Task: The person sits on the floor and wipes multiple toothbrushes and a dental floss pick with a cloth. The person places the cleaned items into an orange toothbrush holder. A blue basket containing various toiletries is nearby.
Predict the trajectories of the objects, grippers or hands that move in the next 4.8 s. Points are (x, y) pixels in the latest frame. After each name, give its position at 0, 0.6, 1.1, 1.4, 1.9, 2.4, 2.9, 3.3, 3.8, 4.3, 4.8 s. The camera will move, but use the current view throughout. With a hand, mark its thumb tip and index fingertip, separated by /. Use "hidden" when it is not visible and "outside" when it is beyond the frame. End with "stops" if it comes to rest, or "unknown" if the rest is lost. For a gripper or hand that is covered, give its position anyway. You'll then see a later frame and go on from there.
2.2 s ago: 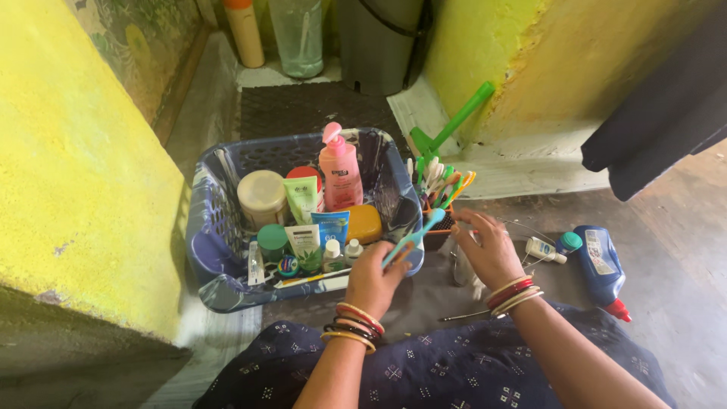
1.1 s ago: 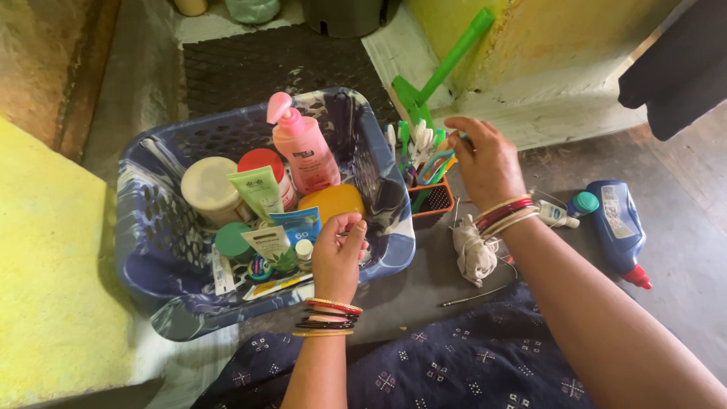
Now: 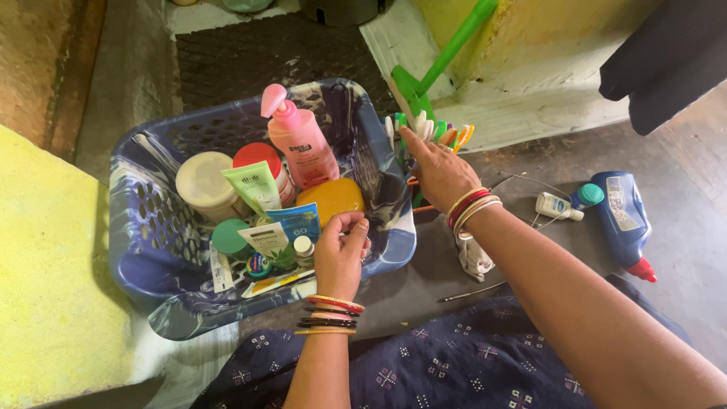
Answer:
crumpled white cloth: (475, 258) (475, 258) (475, 258) (475, 258) (499, 239) (469, 257) (432, 280) stops
bunch of metal tongue cleaners: (477, 291) (477, 291) (477, 291) (477, 291) (477, 291) (477, 291) (450, 239) (451, 243) (452, 250) (442, 258) (467, 251)
small white bottle: (556, 207) (556, 207) (551, 202) (548, 200) (564, 199) (578, 207) (587, 208) stops
left hand: (365, 223)/(364, 219) (362, 223)/(361, 220) (362, 226)/(361, 223) (399, 239)/(396, 231) (475, 267)/(492, 221) (454, 262)/(453, 258) (474, 219)/(466, 213) (469, 235)/(462, 225) (476, 237)/(464, 219) (467, 224)/(455, 217) (493, 210)/(482, 203)
right hand: (417, 173)/(407, 129) (429, 171)/(414, 160) (498, 182)/(492, 166) (551, 214)/(548, 202) (538, 214)/(538, 202) (528, 211)/(525, 203) (510, 229)/(496, 210) (500, 253)/(505, 249) (495, 225)/(489, 222) (488, 231)/(487, 227) (523, 225)/(527, 223)

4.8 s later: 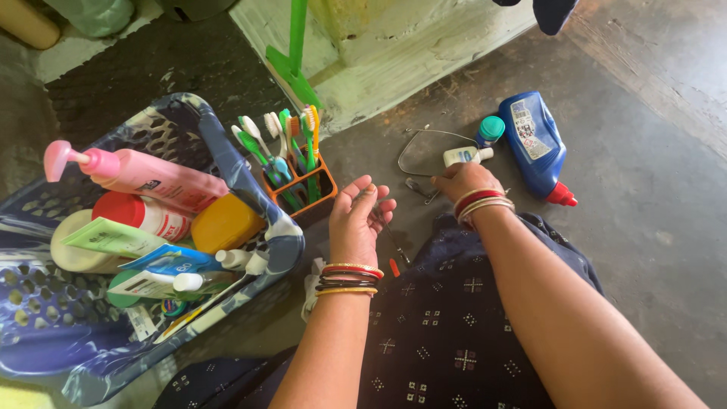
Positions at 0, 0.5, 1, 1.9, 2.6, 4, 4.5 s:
crumpled white cloth: (311, 290) (311, 290) (311, 290) (311, 290) (311, 290) (263, 199) (241, 192)
bunch of metal tongue cleaners: (384, 225) (386, 213) (371, 235) (367, 257) (384, 226) hidden hidden
curved metal tongue cleaner: (406, 148) (406, 148) (396, 154) (404, 142) (381, 226) hidden hidden
left hand: (370, 188)/(368, 179) (361, 176)/(359, 167) (356, 194)/(359, 188) (353, 221)/(359, 214) (343, 191)/(355, 183) (205, 266)/(276, 204) (165, 256)/(243, 183)
right hand: (437, 181)/(446, 176) (407, 209)/(402, 206) (412, 194)/(402, 182) (359, 170)/(355, 157) (401, 193)/(399, 192) (250, 215)/(252, 191) (234, 202)/(228, 174)

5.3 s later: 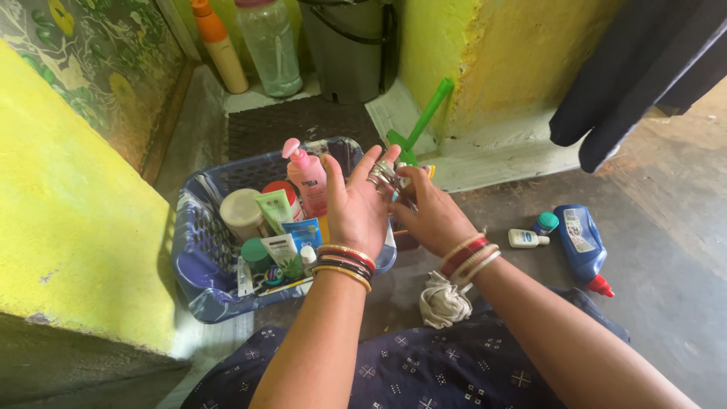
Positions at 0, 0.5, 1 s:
bunch of metal tongue cleaners: (389, 182) (374, 171) (372, 184)
curved metal tongue cleaner: (389, 182) (374, 171) (372, 184)
left hand: (324, 158)/(382, 147) (373, 189)/(361, 160) (367, 187)/(365, 182)
right hand: (395, 209)/(403, 175) (389, 184)/(391, 184) (384, 197)/(381, 200)

